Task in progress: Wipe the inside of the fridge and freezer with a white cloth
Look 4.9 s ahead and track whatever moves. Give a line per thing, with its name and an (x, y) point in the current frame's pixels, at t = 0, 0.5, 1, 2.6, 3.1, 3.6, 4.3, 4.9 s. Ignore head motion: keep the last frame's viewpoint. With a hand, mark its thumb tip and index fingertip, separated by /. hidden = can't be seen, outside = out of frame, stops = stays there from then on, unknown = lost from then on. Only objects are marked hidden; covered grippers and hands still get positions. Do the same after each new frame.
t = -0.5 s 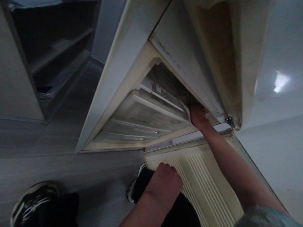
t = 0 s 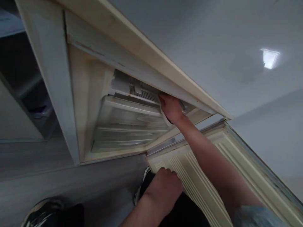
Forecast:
white cloth: (165, 117) (171, 129) (161, 161) (162, 118) (144, 118) (114, 118) (115, 109) (126, 103)
white freezer drawer with clear front: (132, 115) (132, 115) (132, 115) (146, 143) (142, 145) (143, 146) (140, 140) (144, 139)
left hand: (174, 190)/(175, 191) (157, 153)/(158, 153) (149, 123)/(153, 118) (167, 169)/(173, 174) (164, 168)/(179, 186) (168, 167)/(178, 187) (162, 164)/(174, 179) (162, 163)/(171, 177)
right hand: (162, 98)/(158, 99) (179, 128)/(174, 126) (170, 148)/(163, 147) (164, 105)/(161, 108) unknown

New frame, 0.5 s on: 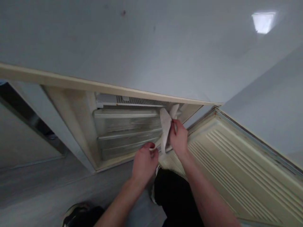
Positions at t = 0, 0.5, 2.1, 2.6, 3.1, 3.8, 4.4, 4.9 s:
white cloth: (165, 126) (161, 158) (158, 117) (139, 121) (111, 127) (112, 118) (120, 111) (132, 144)
white freezer drawer with clear front: (128, 122) (128, 122) (142, 143) (139, 147) (139, 147) (137, 142) (140, 141) (142, 141)
left hand: (156, 151)/(157, 151) (141, 126)/(144, 120) (159, 163)/(169, 167) (157, 163)/(175, 177) (158, 161)/(174, 178) (154, 160)/(170, 171) stops
right hand: (172, 124)/(168, 122) (168, 144)/(162, 145) (157, 105)/(155, 108) unknown

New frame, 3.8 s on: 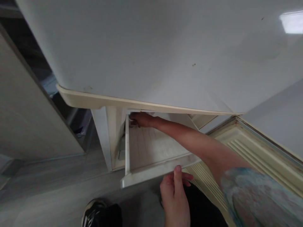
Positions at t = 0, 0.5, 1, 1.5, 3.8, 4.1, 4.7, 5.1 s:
white cloth: (132, 122) (139, 115) (150, 147) (146, 117) (181, 150) (167, 155) (166, 152) (157, 163)
left hand: (177, 165)/(190, 178) (177, 164)/(188, 176) (178, 163)/(190, 177) (178, 165)/(188, 177) (179, 166)/(185, 168) (179, 165)/(186, 169) (177, 162)/(184, 165) (183, 165)/(189, 166)
right hand: (132, 126)/(133, 126) (145, 118)/(143, 114) (150, 149)/(150, 146) (154, 113)/(153, 114) (189, 154)/(187, 153) (176, 161)/(174, 166) (179, 161)/(178, 163) (165, 167)/(166, 170)

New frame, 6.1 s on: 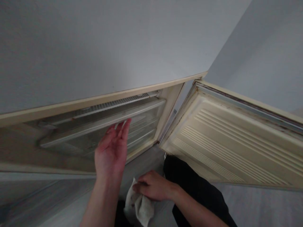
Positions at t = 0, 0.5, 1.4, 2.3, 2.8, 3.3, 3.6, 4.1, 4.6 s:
white cloth: (140, 205) (147, 203) (156, 151) hidden hidden (111, 186) (103, 146) (108, 166) (113, 155)
white freezer drawer with clear front: (108, 131) (112, 125) stops
white freezer drawer with clear front: (135, 134) (127, 138) (130, 170) (130, 167) (134, 165) (135, 165) (134, 167) (135, 166) (133, 168)
left hand: (114, 130)/(113, 126) (123, 139)/(122, 136) (143, 186)/(146, 191) (144, 184)/(148, 189) (144, 183)/(149, 193) (144, 185)/(148, 189) (145, 184)/(150, 189) (144, 183)/(150, 192) (143, 182)/(150, 191)
right hand: (133, 192)/(143, 195) (142, 182)/(145, 185) (166, 150)/(164, 146) unknown

